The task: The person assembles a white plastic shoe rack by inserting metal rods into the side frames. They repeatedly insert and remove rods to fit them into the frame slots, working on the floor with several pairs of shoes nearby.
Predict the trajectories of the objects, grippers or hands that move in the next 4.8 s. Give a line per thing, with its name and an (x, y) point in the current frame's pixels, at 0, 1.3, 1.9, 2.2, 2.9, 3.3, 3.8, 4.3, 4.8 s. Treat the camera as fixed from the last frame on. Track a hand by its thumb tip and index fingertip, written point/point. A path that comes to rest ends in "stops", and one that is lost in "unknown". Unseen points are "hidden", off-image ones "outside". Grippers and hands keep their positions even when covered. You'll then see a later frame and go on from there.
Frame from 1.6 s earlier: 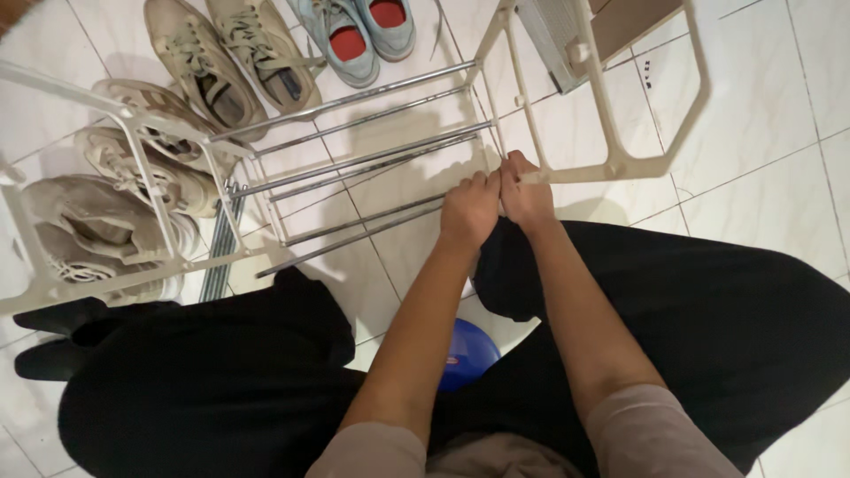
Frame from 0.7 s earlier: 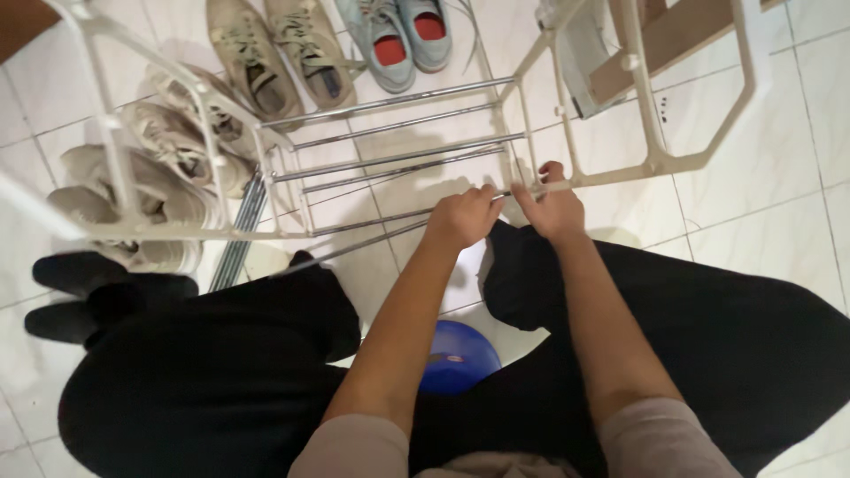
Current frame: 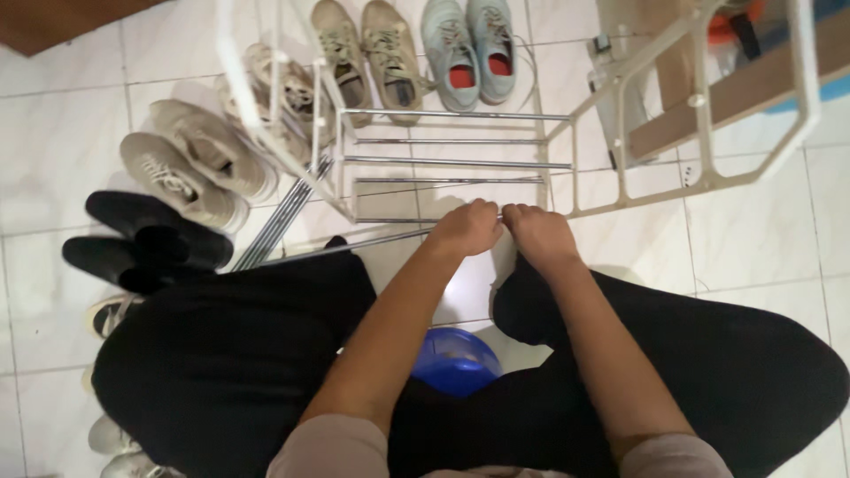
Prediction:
chrome metal rod: (368, 243) (109, 293) (250, 256) (263, 255) (269, 249) (241, 250) hidden hidden hidden
chrome metal rod: (458, 163) (458, 163) (458, 163) (458, 163) (458, 163) (458, 163) (458, 163) (458, 163) (495, 187)
left hand: (497, 227)/(490, 220) (82, 330)/(68, 331) (215, 303)/(216, 301) (236, 297)/(238, 291) (247, 290)/(242, 282) (221, 289)/(217, 289) (58, 240)/(48, 239) (377, 266)/(365, 260) (405, 232)/(395, 198)
right hand: (514, 224)/(511, 222) (206, 199)/(195, 197) (306, 205)/(310, 202) (318, 204)/(320, 201) (306, 211)/(305, 206) (279, 222)/(280, 217) (342, 218)/(345, 213) (476, 205)/(473, 165) (507, 198)/(511, 195)

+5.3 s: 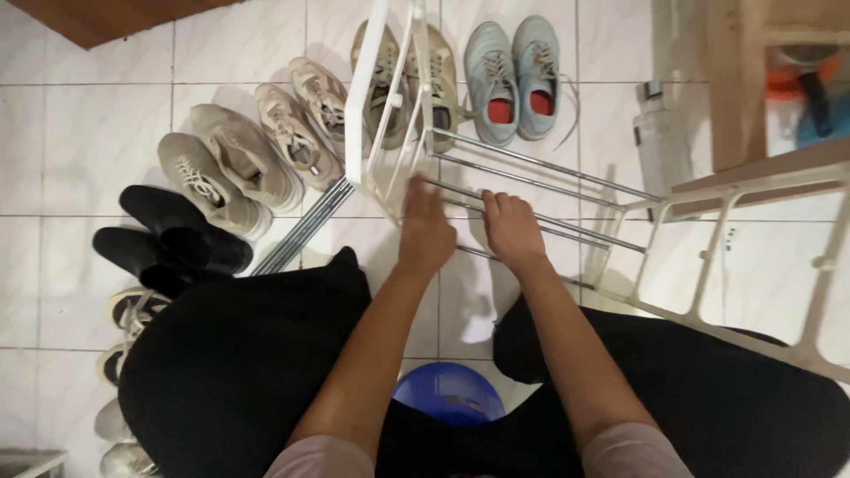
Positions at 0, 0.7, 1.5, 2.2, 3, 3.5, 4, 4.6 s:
chrome metal rod: (531, 215) (519, 235) (525, 241) stops
white plastic rack side frame: (392, 113) (375, 145) (361, 191) (387, 204) (382, 222) (367, 213) (353, 256) (331, 233)
left hand: (447, 228)/(439, 196) (399, 202)/(400, 211) (390, 214)/(386, 215) (390, 217)/(396, 212) (400, 224)/(402, 215) (396, 226)/(396, 216) (393, 229)/(390, 218) (380, 236)/(374, 223)
right hand: (488, 215)/(488, 197) (457, 228)/(470, 228) (422, 225)/(444, 237) (411, 234)/(438, 232) (418, 235)/(418, 231) (399, 226)/(401, 227) (397, 234)/(402, 238) (387, 232)/(398, 241)

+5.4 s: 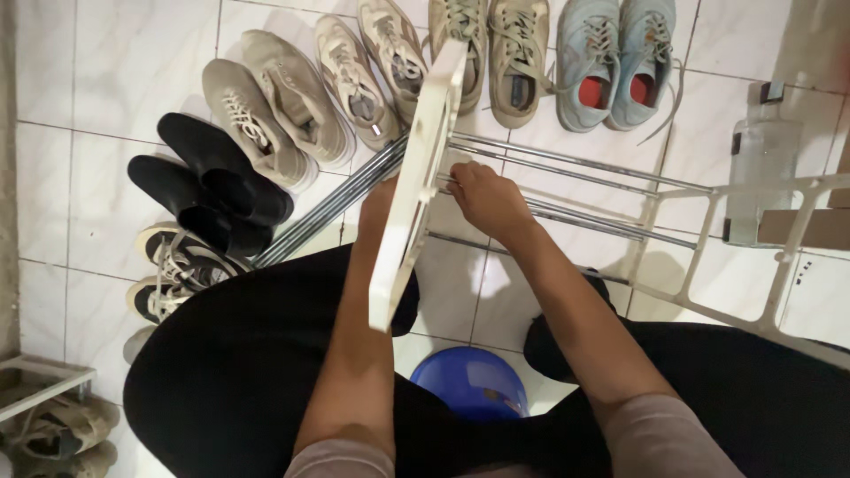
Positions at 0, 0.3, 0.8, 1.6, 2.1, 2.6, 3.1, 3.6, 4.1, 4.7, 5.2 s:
chrome metal rod: (568, 215) (575, 204) (583, 191) (613, 222) (597, 209) (579, 195) (567, 198) (554, 198) (575, 217) (578, 253) (634, 284)
white plastic rack side frame: (418, 186) (455, 165) stops
white plastic rack side frame: (777, 259) (777, 259) (777, 259) (777, 259) outside outside outside outside outside outside outside
left hand: (426, 208)/(417, 187) (398, 249)/(392, 245) (524, 266)/(509, 252) (641, 254)/(643, 239) (637, 245)/(666, 211) (677, 234)/(688, 218) (682, 235)/(673, 228) (676, 237)/(644, 233) (661, 243)/(657, 235) (698, 302)/(697, 291) (660, 309)/(656, 283)
right hand: (450, 187)/(457, 177) (490, 201)/(494, 169) (591, 241)/(608, 216) (718, 324)/(729, 325) (743, 238)/(740, 238) (701, 234)/(710, 233) (719, 214)/(699, 218) (705, 217)/(692, 227) (731, 246)/(727, 256) (693, 311)/(711, 318) (804, 316)/(799, 320)

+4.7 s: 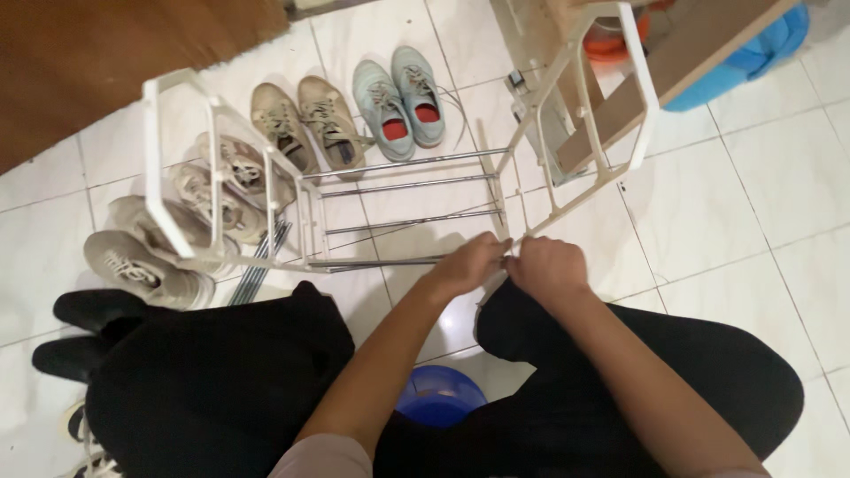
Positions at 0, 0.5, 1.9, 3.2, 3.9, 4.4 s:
chrome metal rod: (409, 262) (439, 262) (121, 371) (254, 317) (227, 324) hidden
left hand: (507, 254)/(510, 248) (474, 272)/(466, 255) (96, 410)/(91, 402) (241, 358)/(216, 351) (213, 373)/(192, 365) (25, 342)/(6, 333)
right hand: (511, 263)/(532, 262) (534, 226)/(543, 231) (204, 274)/(192, 274) (280, 274)/(277, 269) (263, 312)/(254, 297) (272, 316)/(276, 309)

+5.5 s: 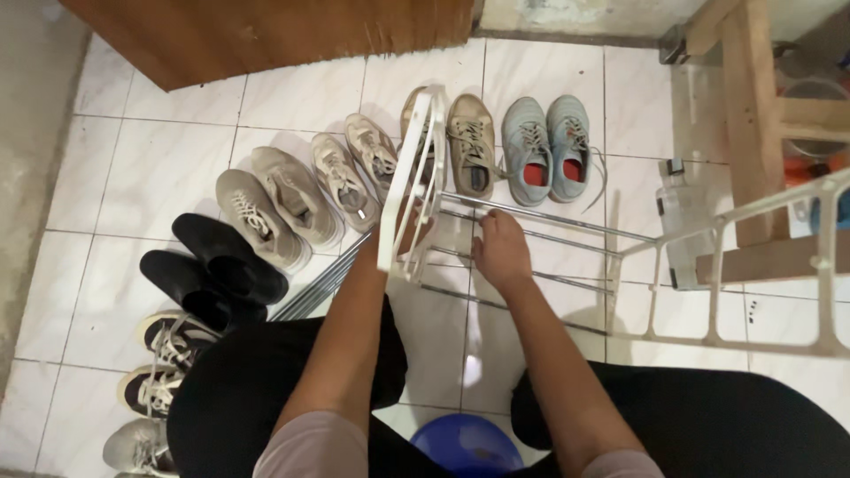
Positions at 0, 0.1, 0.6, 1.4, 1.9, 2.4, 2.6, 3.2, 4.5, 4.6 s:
chrome metal rod: (547, 218) (548, 223) (550, 245) (551, 263) (556, 234) (555, 247) (554, 252) (552, 237) (546, 256) (548, 254)
white plastic rack side frame: (414, 186) (409, 202) (397, 282) (410, 256) (421, 308) (413, 299) (408, 301) (408, 288) (405, 272) (408, 273)
left hand: (436, 212)/(426, 203) (439, 211)/(426, 200) (446, 207)/(432, 214) (445, 229)/(432, 238) (449, 199)/(442, 212) (443, 205)/(437, 210) (445, 206)/(441, 222) (447, 203)/(440, 216) (442, 207)/(435, 223) (441, 207)/(434, 223)
right hand: (476, 242)/(482, 224) (470, 239)/(475, 217) (450, 235)/(453, 224) (442, 245)/(450, 257) (452, 224)/(450, 219) (453, 235)/(475, 237) (450, 233)/(469, 248) (470, 242)/(469, 221) (443, 242)/(447, 234) (439, 237)/(441, 240)

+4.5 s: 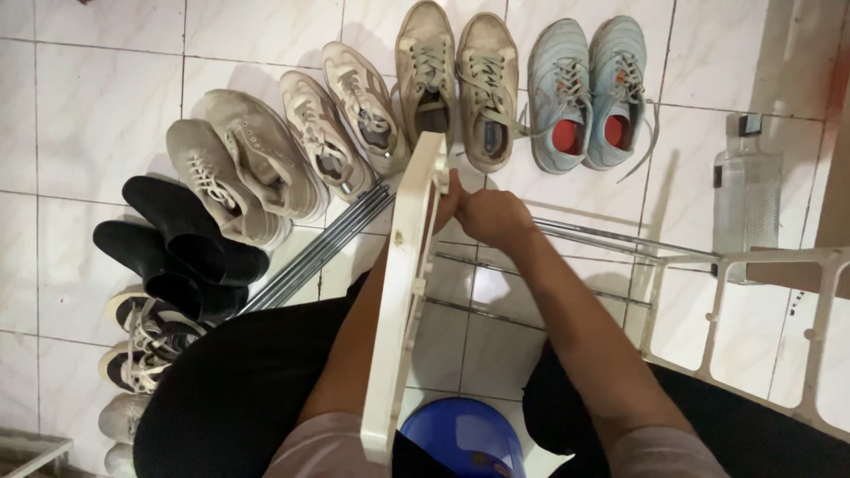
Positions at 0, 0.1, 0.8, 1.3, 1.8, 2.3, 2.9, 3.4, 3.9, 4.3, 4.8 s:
chrome metal rod: (587, 231) (590, 232) (613, 234) (599, 206) (590, 206) (591, 201) (584, 194) (584, 199) (575, 196) (575, 197) (565, 203)
white plastic rack side frame: (409, 292) (413, 295) (394, 300) (375, 316) (363, 327) (406, 251) stops
white plastic rack side frame: (770, 332) (770, 332) (770, 332) (770, 332) (770, 332) (770, 332) (770, 332) (770, 332) outside outside outside
left hand: (459, 173)/(449, 191) (457, 173)/(448, 192) (430, 174)/(422, 192) (441, 174)/(424, 193) (414, 202)/(406, 201) (412, 334)/(408, 326) (566, 277)/(556, 270) (606, 247)/(614, 229) (672, 216)/(686, 202) (701, 216)/(675, 212) (700, 219)/(667, 218)
right hand: (459, 211)/(464, 198) (454, 208)/(456, 208) (468, 219)/(478, 220) (470, 170)/(484, 172) (474, 194)/(476, 173) (531, 221)/(539, 207) (612, 282)/(619, 278) (742, 283)/(742, 285) (718, 206)/(709, 206) (713, 207)/(702, 212) (720, 207)/(705, 212)

